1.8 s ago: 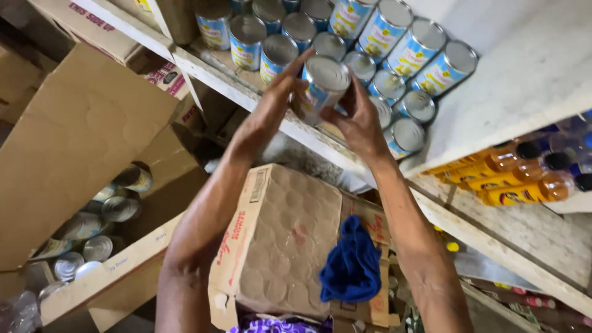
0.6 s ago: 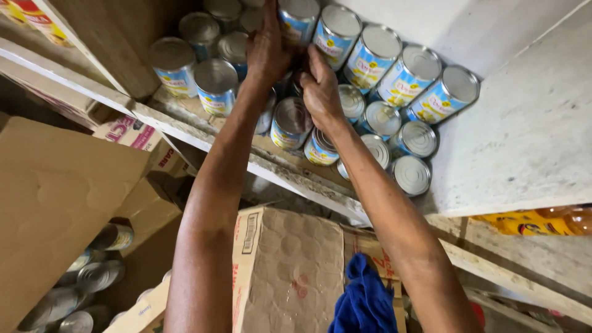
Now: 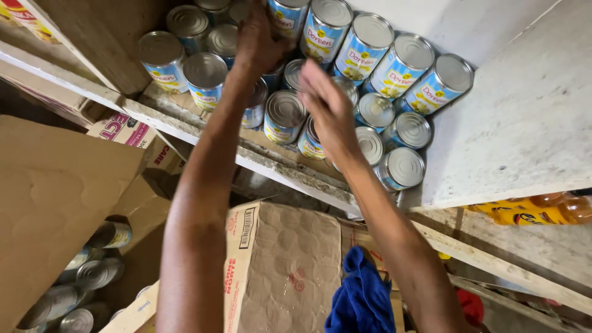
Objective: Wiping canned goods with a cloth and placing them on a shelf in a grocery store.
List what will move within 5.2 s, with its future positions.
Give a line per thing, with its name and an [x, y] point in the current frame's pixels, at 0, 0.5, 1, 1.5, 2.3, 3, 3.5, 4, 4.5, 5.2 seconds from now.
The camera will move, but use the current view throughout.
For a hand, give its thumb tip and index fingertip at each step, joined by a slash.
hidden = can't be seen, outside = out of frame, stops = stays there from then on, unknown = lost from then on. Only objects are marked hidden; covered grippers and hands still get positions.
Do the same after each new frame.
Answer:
blue-labelled milk can: hidden hidden hidden hidden [69, 309] [256, 286] [281, 269] [280, 269] [287, 272] [286, 274]
blue cloth: [361, 296] [361, 296] [361, 296] [361, 296] [362, 319] [328, 307] [337, 301] [337, 299] [327, 302] [326, 298]
left hand: [288, 41]/[263, 1] [138, 188]/[124, 175] [69, 298]/[37, 315] [90, 248]/[50, 291] [52, 306]/[56, 297] [274, 303]/[246, 261] [289, 285]/[272, 253] [287, 290]/[274, 257] [296, 286]/[276, 254] [298, 286]/[279, 256]
right hand: [304, 100]/[310, 67] [387, 291]/[386, 275] [376, 285]/[377, 277] [390, 313]/[387, 297] [380, 320]/[382, 314] [362, 314]/[356, 296] [275, 328]/[275, 307] [280, 301]/[272, 291] [330, 272]/[328, 264] [297, 261]/[301, 252]

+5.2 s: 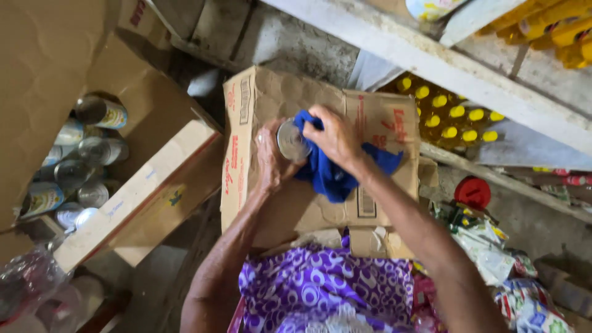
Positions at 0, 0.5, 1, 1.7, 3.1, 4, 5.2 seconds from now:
blue-labelled milk can: [293, 142] [293, 144] [295, 145] [294, 141] [298, 157] [293, 142] [299, 139]
blue cloth: [335, 168] [337, 167] [344, 164] [336, 169] [341, 182] [344, 171] [337, 170]
left hand: [305, 156]/[284, 122] [304, 157]/[287, 125] [313, 154]/[283, 125] [316, 144]/[286, 127] [317, 164]/[293, 128] [310, 159]/[284, 122] [309, 159]/[288, 120]
right hand: [306, 126]/[310, 117] [287, 126]/[292, 123] [337, 128]/[336, 120] [308, 129]/[310, 120] [294, 141]/[292, 144] [343, 158]/[329, 155] [300, 164]/[294, 161]

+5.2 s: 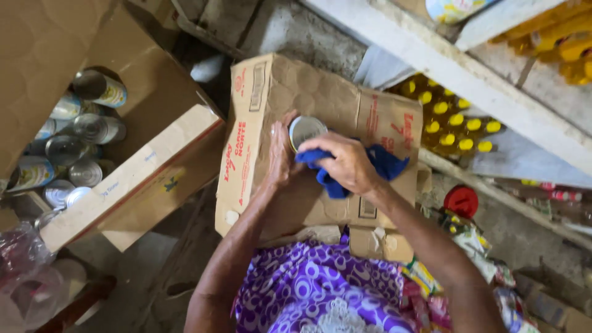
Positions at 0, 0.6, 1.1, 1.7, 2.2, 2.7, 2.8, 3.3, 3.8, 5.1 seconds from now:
blue-labelled milk can: [307, 134] [304, 137] [303, 131] [323, 159] [326, 159] [318, 146] [316, 145] [325, 159] [326, 155] [330, 164]
blue cloth: [344, 168] [332, 156] [356, 165] [398, 163] [383, 179] [357, 167] [358, 161] [355, 152] [362, 151] [350, 132]
left hand: [315, 155]/[298, 114] [323, 158]/[303, 122] [330, 143]/[287, 109] [292, 126]/[338, 135] [309, 159]/[332, 133] [314, 159]/[318, 123] [325, 159]/[309, 119] [345, 190]/[313, 124] [352, 184]/[313, 125] [327, 159]/[316, 123]
right hand: [309, 159]/[304, 155] [308, 115]/[315, 112] [373, 129]/[375, 128] [435, 150]/[430, 154] [405, 219]/[397, 208] [332, 195]/[334, 189] [334, 178]/[333, 172] [353, 155]/[359, 155] [349, 137]/[354, 137] [348, 144]/[353, 141]

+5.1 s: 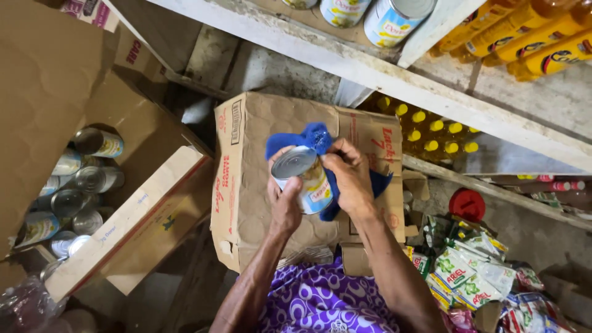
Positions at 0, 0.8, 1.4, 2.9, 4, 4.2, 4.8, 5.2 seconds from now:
blue-labelled milk can: [303, 179] [310, 176] [289, 165] [296, 175] [292, 167] [286, 166] [278, 157] [290, 168]
blue cloth: [317, 148] [315, 141] [347, 167] [314, 152] [311, 151] [309, 165] [304, 171] [312, 166]
left hand: [297, 175]/[286, 144] [283, 173]/[300, 154] [249, 155]/[281, 150] [301, 183]/[282, 143] [274, 157]/[284, 158] [274, 155]/[282, 154] [281, 152]/[266, 147] [281, 156]/[284, 146]
right hand: [318, 159]/[321, 156] [336, 137]/[334, 129] [371, 151]/[372, 143] [321, 138]/[318, 148] [317, 154]/[313, 135] [298, 165]/[298, 131] [300, 159]/[294, 135] [304, 152]/[299, 138]

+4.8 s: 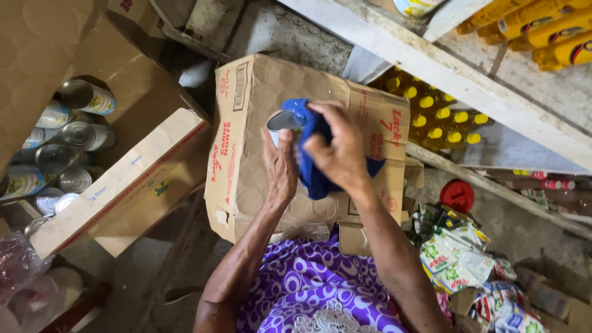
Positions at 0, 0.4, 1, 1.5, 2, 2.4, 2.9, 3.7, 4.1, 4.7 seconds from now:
blue-labelled milk can: [286, 132] [298, 144] [299, 150] [287, 136] [291, 134] [291, 138] [301, 137] [299, 126] [312, 148] [332, 158]
blue cloth: [314, 148] [321, 144] [329, 134] [346, 144] [325, 143] [322, 139] [327, 144] [331, 137] [329, 135] [357, 122]
left hand: [292, 126]/[273, 121] [291, 130]/[293, 122] [285, 141]/[290, 114] [250, 122]/[280, 109] [290, 133]/[277, 104] [297, 138]/[281, 105] [316, 157]/[289, 108] [297, 131]/[291, 115] [318, 153]/[303, 112] [356, 193]/[325, 126]
right hand: [310, 136]/[307, 109] [314, 129]/[310, 113] [332, 124]/[329, 107] [375, 135]/[356, 124] [313, 141]/[321, 131] [313, 135]/[324, 111] [322, 141]/[328, 115] [323, 161]/[336, 118] [339, 134]/[324, 110] [369, 125]/[368, 110]

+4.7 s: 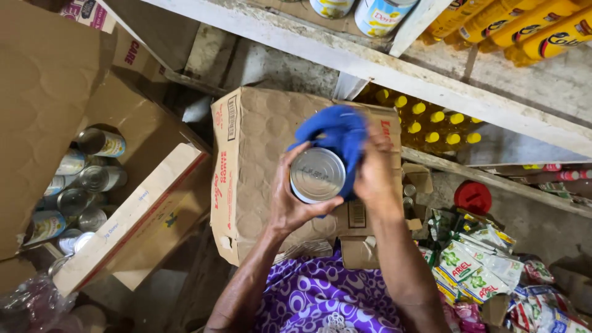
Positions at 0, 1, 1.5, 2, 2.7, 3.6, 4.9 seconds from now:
blue-labelled milk can: [317, 175] [304, 172] [280, 151] [273, 163] [278, 169] hidden [345, 174]
blue cloth: [337, 139] [334, 153] [337, 168] [304, 170] [330, 170] [306, 167] [343, 132]
left hand: [345, 206]/[307, 146] [327, 182]/[300, 142] [299, 167]/[266, 131] [292, 173]/[263, 139] [308, 180]/[262, 147] [300, 190]/[270, 149] [327, 162]/[324, 138]
right hand: [348, 140]/[345, 127] [329, 176]/[331, 162] [365, 163]/[354, 150] [320, 183]/[308, 173] [353, 170]/[344, 153] [291, 190]/[281, 173] [342, 131]/[317, 143]

